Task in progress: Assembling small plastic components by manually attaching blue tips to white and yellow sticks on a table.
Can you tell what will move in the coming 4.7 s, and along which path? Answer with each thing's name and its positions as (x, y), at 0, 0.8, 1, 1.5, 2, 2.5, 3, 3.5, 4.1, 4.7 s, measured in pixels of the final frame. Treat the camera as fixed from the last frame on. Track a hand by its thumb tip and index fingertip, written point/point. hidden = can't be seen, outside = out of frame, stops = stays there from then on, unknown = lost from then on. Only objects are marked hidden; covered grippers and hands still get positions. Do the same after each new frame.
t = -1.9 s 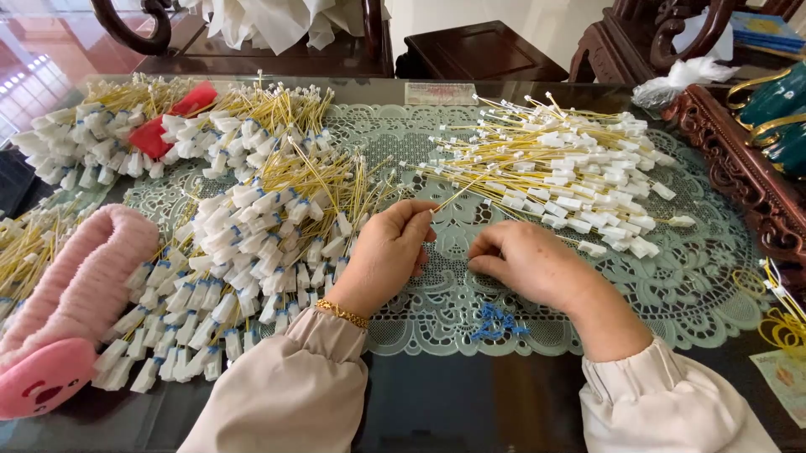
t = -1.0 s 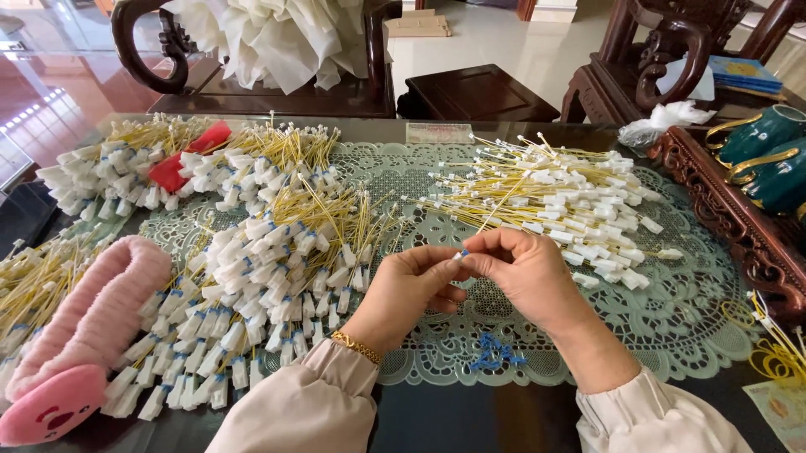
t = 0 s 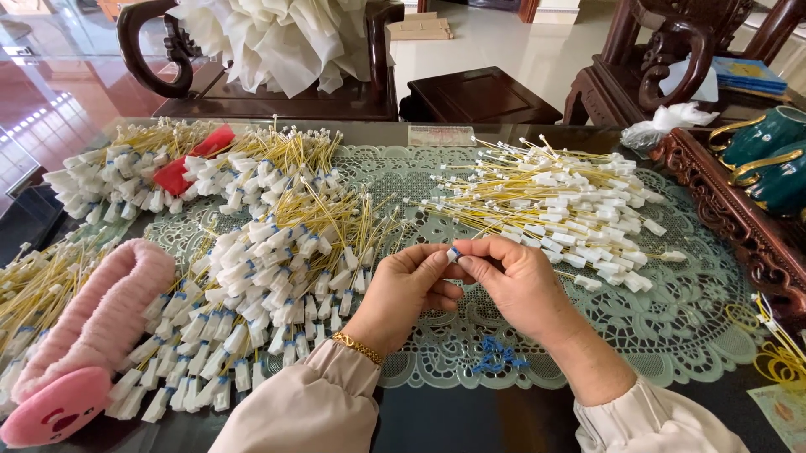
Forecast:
yellow stick with white ends: (453, 247) (431, 240) (393, 269) hidden hidden hidden hidden hidden hidden hidden
yellow stick with white ends: hidden hidden (480, 232) (477, 226) (503, 216) (519, 236) (515, 234) (474, 246) stops
small blue tip: (456, 253) (433, 240) (388, 289) hidden hidden hidden hidden hidden hidden hidden
small blue tip: hidden hidden hidden hidden hidden hidden hidden (488, 353) (486, 303) (492, 288)
left hand: (445, 252)/(457, 253) (430, 242)/(438, 241) (380, 225)/(381, 226) (416, 247)/(421, 231) (473, 277)/(472, 264) (469, 277)/(462, 252) (466, 272)/(466, 255) (450, 257)/(451, 256) stops
right hand: (460, 260)/(453, 248) (449, 263)/(431, 242) (508, 261)/(500, 242) (500, 252)/(502, 265) (506, 223)/(494, 241) (476, 245)/(473, 244) (478, 244)/(479, 236) (469, 336)/(482, 327) (492, 307)/(492, 301) (502, 280)/(500, 288)

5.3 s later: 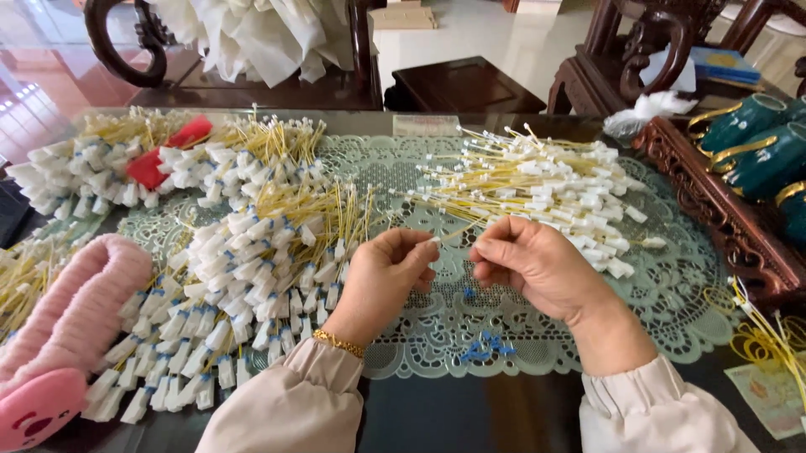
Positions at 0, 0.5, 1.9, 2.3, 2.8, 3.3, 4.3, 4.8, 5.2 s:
yellow stick with white ends: (461, 230) (459, 235) (454, 237) (447, 240) (446, 238) (446, 236) (440, 237) (428, 227) (392, 257)
small blue tip: (476, 248) (468, 233) hidden hidden (449, 235) (453, 232) (445, 237) (432, 226) (390, 279)
left hand: (434, 247)/(433, 245) (436, 248)/(436, 245) (445, 248)/(450, 244) (439, 243)/(448, 241) (437, 242)/(443, 242) (444, 244)/(446, 241) (430, 239)/(438, 237) (425, 237)/(424, 229) (346, 213)/(340, 194)
right hand: (477, 244)/(479, 245) (480, 233)/(469, 234) (467, 236)/(469, 229) (464, 241)/(461, 233) (453, 236)/(451, 232) (456, 234)/(451, 231) (454, 240)/(438, 232) (451, 241)/(433, 230) (527, 248)/(524, 243)

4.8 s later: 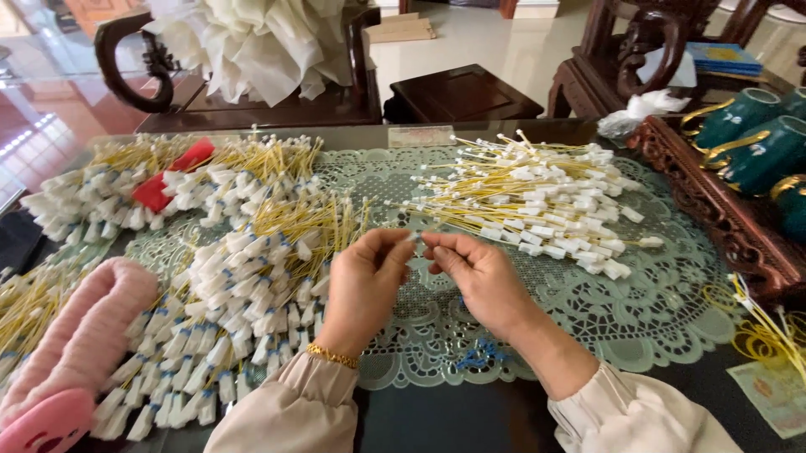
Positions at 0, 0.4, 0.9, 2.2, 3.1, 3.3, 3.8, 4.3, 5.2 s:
yellow stick with white ends: (414, 237) (381, 268) hidden hidden hidden hidden hidden hidden hidden
yellow stick with white ends: hidden hidden (471, 230) (462, 208) (454, 209) (457, 207) (458, 215) (457, 217) (465, 220)
small blue tip: (418, 235) (379, 289) hidden hidden hidden hidden hidden hidden hidden
small blue tip: hidden hidden hidden (454, 295) (454, 295) (459, 283) (449, 289) (451, 253) (441, 251)
left hand: (412, 247)/(412, 238) (334, 227)/(327, 209) (422, 275)/(428, 262) (461, 287)/(454, 265) (431, 258)/(428, 256) (429, 259)/(426, 255) (431, 259)/(429, 258) (431, 261)/(428, 259) (445, 266)/(443, 262)
right hand: (437, 250)/(420, 239) (519, 253)/(517, 248) (510, 252)/(513, 244) (459, 236)/(457, 250) (470, 272)/(471, 278) (477, 273)/(473, 271) (455, 279)/(453, 281) (462, 251)/(454, 248) (453, 250)/(446, 245)

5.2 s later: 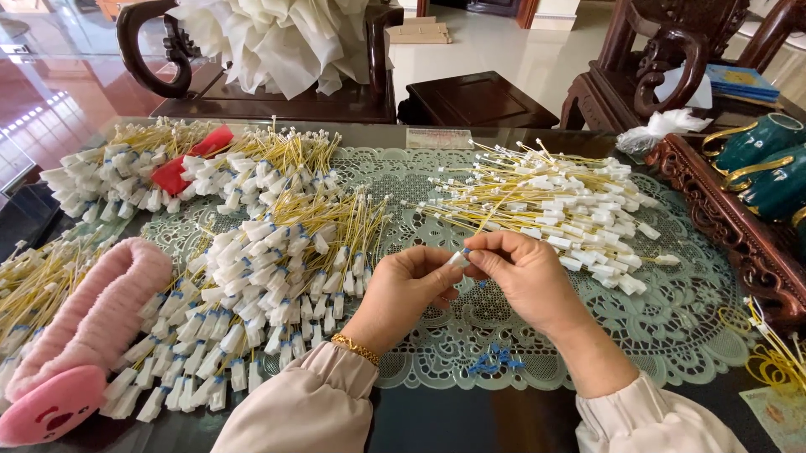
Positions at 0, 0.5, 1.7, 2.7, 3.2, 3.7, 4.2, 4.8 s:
yellow stick with white ends: (485, 223) (466, 226) (467, 221) (447, 244) (424, 223) (382, 265) hidden hidden
yellow stick with white ends: hidden hidden hidden hidden hidden (464, 226) (465, 233) (434, 239)
small blue tip: (465, 252) (459, 246) (456, 242) (451, 243) (415, 264) (380, 283) hidden hidden
left hand: (462, 268)/(459, 264) (459, 265)/(457, 260) (456, 258)/(457, 255) (437, 250)/(446, 236) (421, 239)/(427, 229) (351, 229)/(352, 217) (432, 265)/(448, 257) (479, 285)/(471, 251)
right hand: (471, 252)/(464, 247) (464, 250)/(455, 243) (466, 245)/(454, 239) (463, 250)/(451, 242) (480, 236)/(467, 221) (504, 253)/(505, 245) (486, 260)/(488, 252) (460, 254)/(453, 251)

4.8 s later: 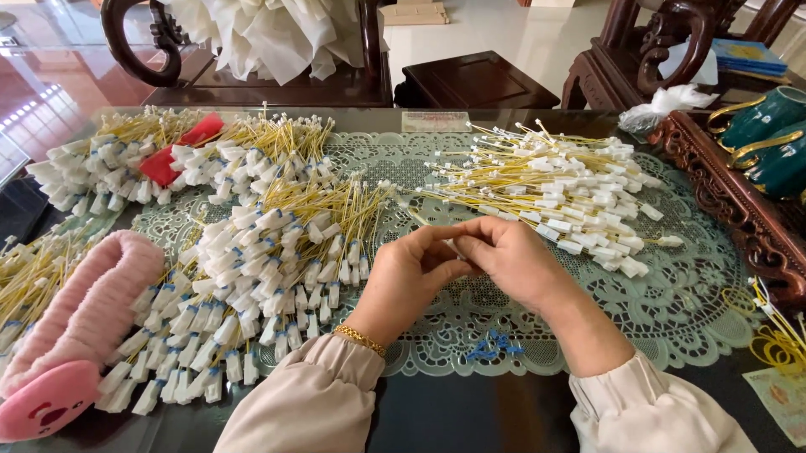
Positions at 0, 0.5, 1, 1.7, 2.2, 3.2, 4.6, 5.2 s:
yellow stick with white ends: (428, 225) (437, 206) (455, 199) (484, 201) (475, 200) (433, 234) hidden hidden
yellow stick with white ends: hidden hidden hidden hidden hidden hidden (429, 172) (445, 207)
small blue tip: (478, 270) (478, 270) (474, 260) (462, 232) (453, 234) (436, 231) hidden hidden
small blue tip: hidden hidden hidden hidden hidden hidden (479, 352) (458, 273)
left hand: (474, 272)/(466, 237) (425, 245)/(431, 224) (438, 255)/(437, 234) (446, 254)/(457, 238) (441, 252)/(453, 234) (423, 243)/(434, 228) (426, 240)/(431, 225) (423, 242)/(426, 213)
right hand: (455, 241)/(448, 237) (479, 251)/(475, 238) (473, 253)/(467, 254) (456, 238)/(461, 230) (451, 239)/(451, 230) (442, 245)/(432, 236) (475, 369)/(482, 339) (476, 268)/(471, 263)

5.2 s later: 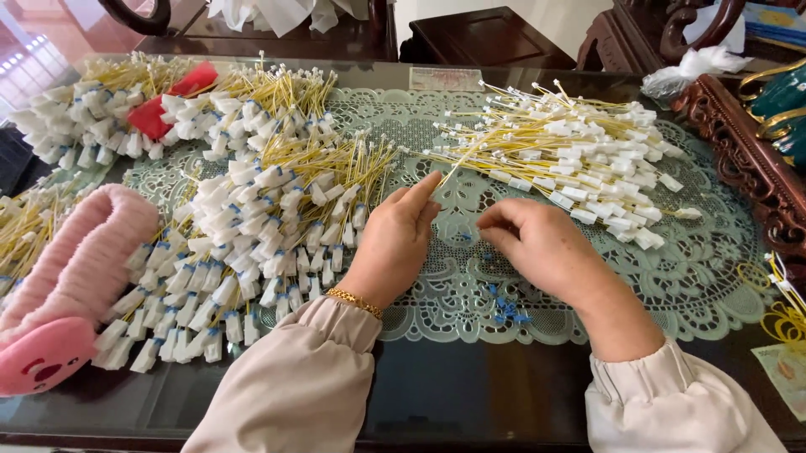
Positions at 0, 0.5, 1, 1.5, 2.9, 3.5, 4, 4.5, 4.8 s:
yellow stick with white ends: (456, 166) (470, 176) (465, 198) (466, 206) (451, 198) (382, 213) hidden hidden hidden
yellow stick with white ends: hidden hidden hidden hidden hidden hidden hidden (465, 174) (444, 182)
small blue tip: (467, 237) (461, 246) (471, 207) (471, 199) (450, 202) (384, 234) hidden hidden hidden
left hand: (431, 203)/(435, 173) (443, 203)/(443, 195) (438, 205)/(444, 201) (451, 213)/(458, 201) (439, 204)/(445, 191) (344, 170)/(348, 146) (432, 211)/(449, 206) (435, 214)/(451, 204) (471, 244)/(459, 196)
right hand: (486, 232)/(481, 227) (462, 238)/(465, 237) (475, 204)/(471, 204) (469, 200)/(469, 194) (455, 210)/(446, 200) (546, 188)/(547, 176) (514, 198)/(526, 190) (506, 211)/(508, 201) (467, 215)/(470, 217)

